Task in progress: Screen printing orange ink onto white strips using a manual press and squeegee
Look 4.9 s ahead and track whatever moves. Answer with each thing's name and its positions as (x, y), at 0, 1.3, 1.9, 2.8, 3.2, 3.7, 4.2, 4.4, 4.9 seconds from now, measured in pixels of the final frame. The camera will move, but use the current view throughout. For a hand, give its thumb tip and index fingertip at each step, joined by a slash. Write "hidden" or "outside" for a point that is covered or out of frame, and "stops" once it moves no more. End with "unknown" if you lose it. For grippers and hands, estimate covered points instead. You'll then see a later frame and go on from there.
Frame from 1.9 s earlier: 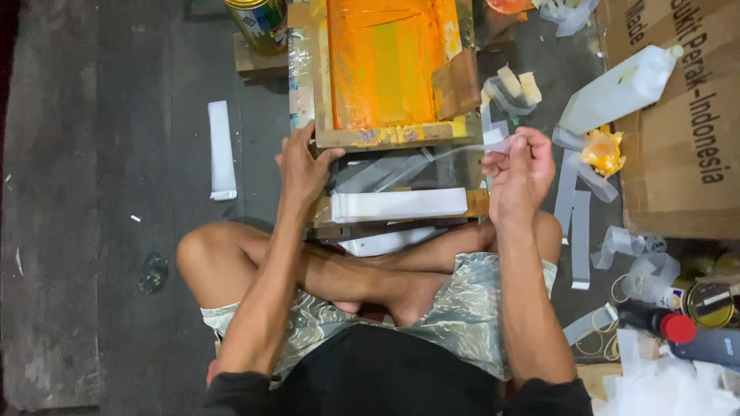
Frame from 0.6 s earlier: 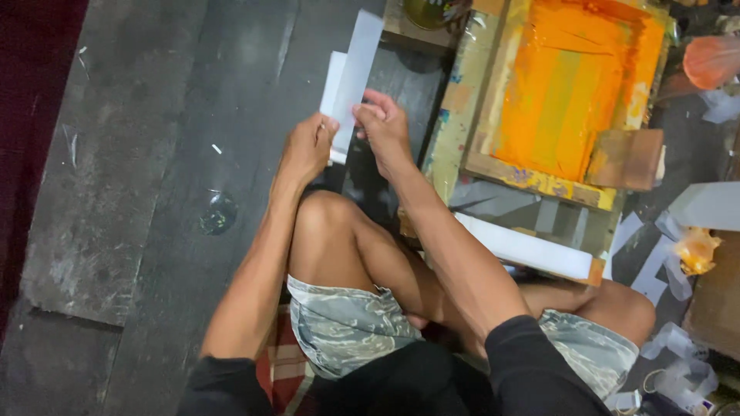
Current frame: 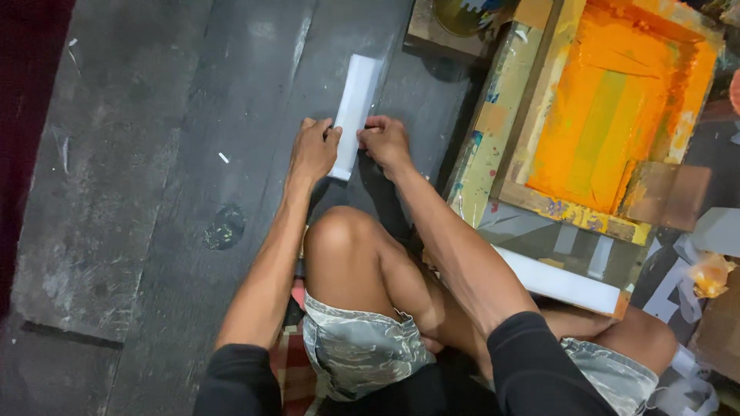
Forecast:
translucent white strip: (353, 116) (340, 108) stops
translucent white strip: hidden hidden hidden (575, 281) (579, 275) (585, 284) (653, 305) (647, 273) (634, 270)
stack of white strips: (553, 283) (553, 283) (535, 276) (560, 286) stops
left hand: (338, 129)/(330, 122) (467, 166)/(472, 153) (506, 260)/(512, 250) (541, 260)/(541, 259) (529, 246)/(538, 244) (581, 281)/(583, 256) (594, 304)/(592, 314) (585, 286)/(580, 293) (591, 289)/(575, 295)
right hand: (358, 134)/(363, 124) (535, 206)/(542, 184) (552, 269)/(558, 262) (605, 297)/(602, 291) (638, 291)/(642, 276) (649, 301)/(644, 288) (728, 308)/(727, 285) (661, 291)/(653, 270) (684, 285)/(716, 260)

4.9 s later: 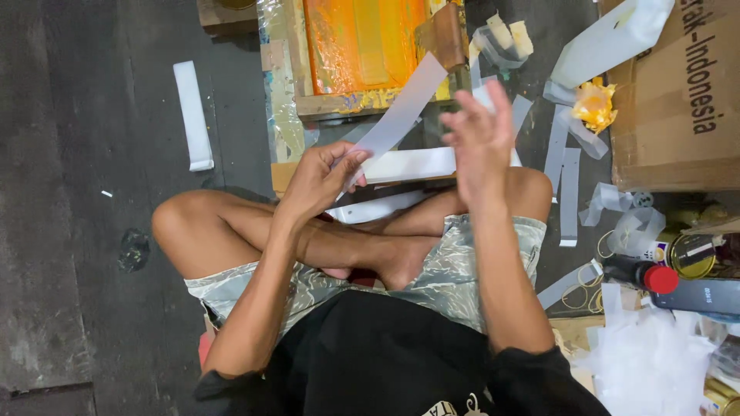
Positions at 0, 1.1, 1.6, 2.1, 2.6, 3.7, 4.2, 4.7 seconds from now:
translucent white strip: (395, 119) (424, 181) (371, 71) (373, 54) (373, 54) (373, 54) (371, 58) hidden
wooden screen frame with orange ink: (370, 35) (372, 19) outside outside outside outside outside (372, 18)
left hand: (363, 151)/(369, 166) (323, 125)/(299, 89) outside outside outside outside (290, 4)/outside (324, 113)/(296, 83)
right hand: (453, 113)/(491, 81) (424, 166)/(414, 146) (400, 98)/(399, 76) (373, 119)/(376, 94) (376, 122)/(377, 98) (377, 124)/(377, 101) (389, 116)/(385, 100) (419, 146)/(413, 133)

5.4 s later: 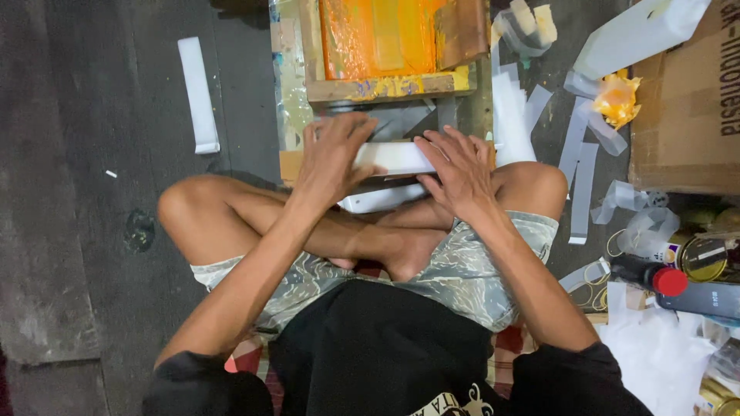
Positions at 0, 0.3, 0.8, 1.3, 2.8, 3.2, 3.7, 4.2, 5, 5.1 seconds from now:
stack of white strips: (393, 157) (397, 168) (395, 147) (394, 142) (404, 157) (402, 157) (400, 157) (406, 156) stops
left hand: (377, 175)/(375, 124) (353, 187)/(367, 150) (351, 161)/(344, 143) (340, 156)/(334, 145) (358, 186)/(358, 146) (354, 178)/(358, 141) (346, 151)/(336, 121) (375, 166)/(361, 127) (337, 141)/(346, 118) (337, 142)/(347, 117)
right hand: (420, 177)/(417, 142) (437, 179)/(422, 156) (436, 154)/(431, 139) (451, 148)/(444, 136) (437, 169)/(437, 137) (437, 168)/(438, 138) (444, 154)/(446, 128) (450, 155)/(457, 122) (480, 127)/(459, 106) (478, 126)/(453, 106)

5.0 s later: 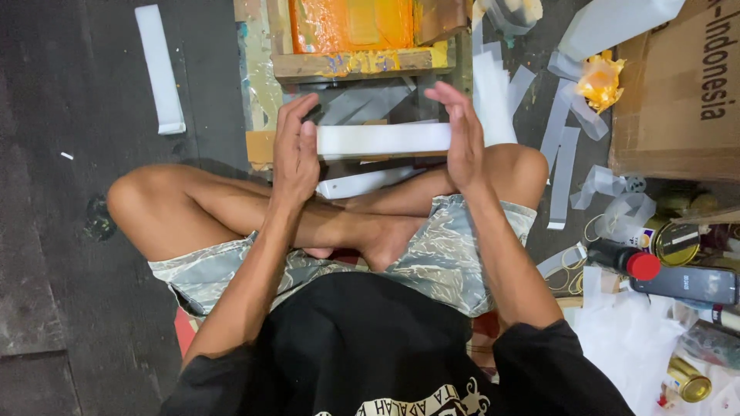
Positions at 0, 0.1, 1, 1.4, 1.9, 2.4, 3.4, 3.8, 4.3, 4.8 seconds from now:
wooden squeegee: (442, 18) (442, 18) (442, 18) (442, 18) outside outside outside (371, 27) (371, 45) outside
left hand: (305, 123)/(316, 97) (305, 124)/(318, 97) (334, 158)/(334, 121) (282, 52)/(267, 24) outside outside outside outside (299, 5)/outside (299, 5)/outside
right hand: (457, 109)/(436, 86) (456, 108)/(430, 86) (425, 154)/(425, 112) (458, 80)/(479, 46) outside outside outside (384, 46)/(367, 28) (381, 55)/(367, 45) outside

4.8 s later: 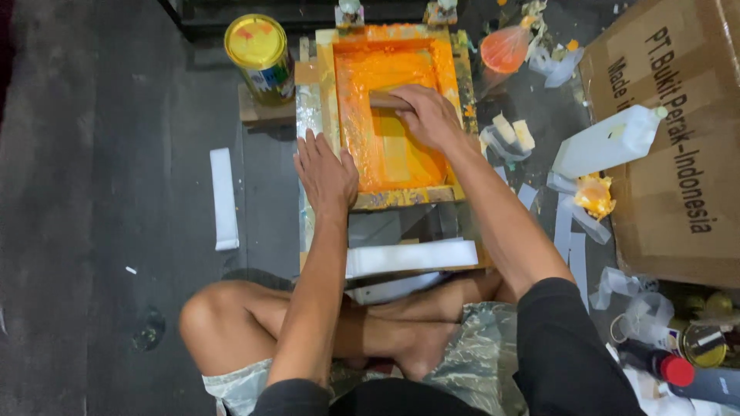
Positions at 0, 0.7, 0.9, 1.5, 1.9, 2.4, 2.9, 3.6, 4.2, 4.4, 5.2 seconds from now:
wooden squeegee: (399, 101) (405, 189) (404, 172) (396, 138) (403, 190) (405, 145) (396, 131) (404, 184) (397, 130) (401, 176) (399, 99)
right hand: (397, 111)/(387, 97) (411, 194)/(400, 182) (410, 180)/(395, 170) (399, 147)/(387, 133) (414, 199)/(402, 178) (411, 154)/(402, 136) (400, 140)/(390, 122) (413, 187)/(399, 176) (398, 139)/(389, 122) (409, 180)/(398, 168) (403, 107)/(396, 89)

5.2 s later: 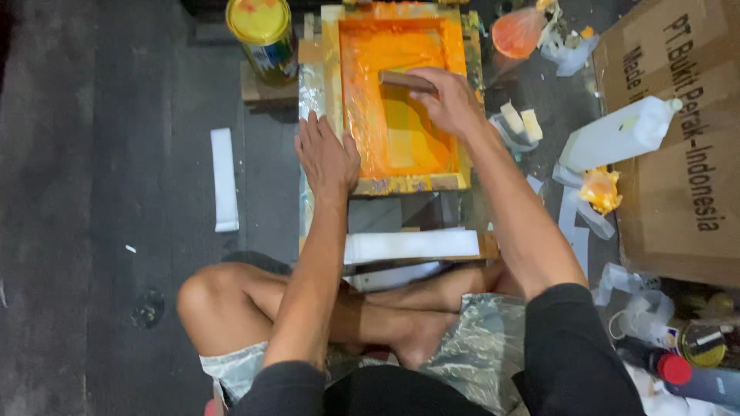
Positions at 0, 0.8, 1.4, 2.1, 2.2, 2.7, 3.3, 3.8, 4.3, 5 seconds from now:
wooden squeegee: (408, 81) (409, 174) (402, 113) (408, 173) (409, 173) (405, 142) (404, 141) (407, 173) (404, 83) (408, 172)
right hand: (412, 90)/(406, 71) (419, 180)/(408, 165) (415, 123)/(400, 105) (420, 179)/(408, 164) (420, 181)/(409, 168) (416, 146)/(404, 137) (412, 149)/(402, 135) (418, 177)/(406, 167) (410, 96)/(402, 77) (425, 183)/(407, 164)

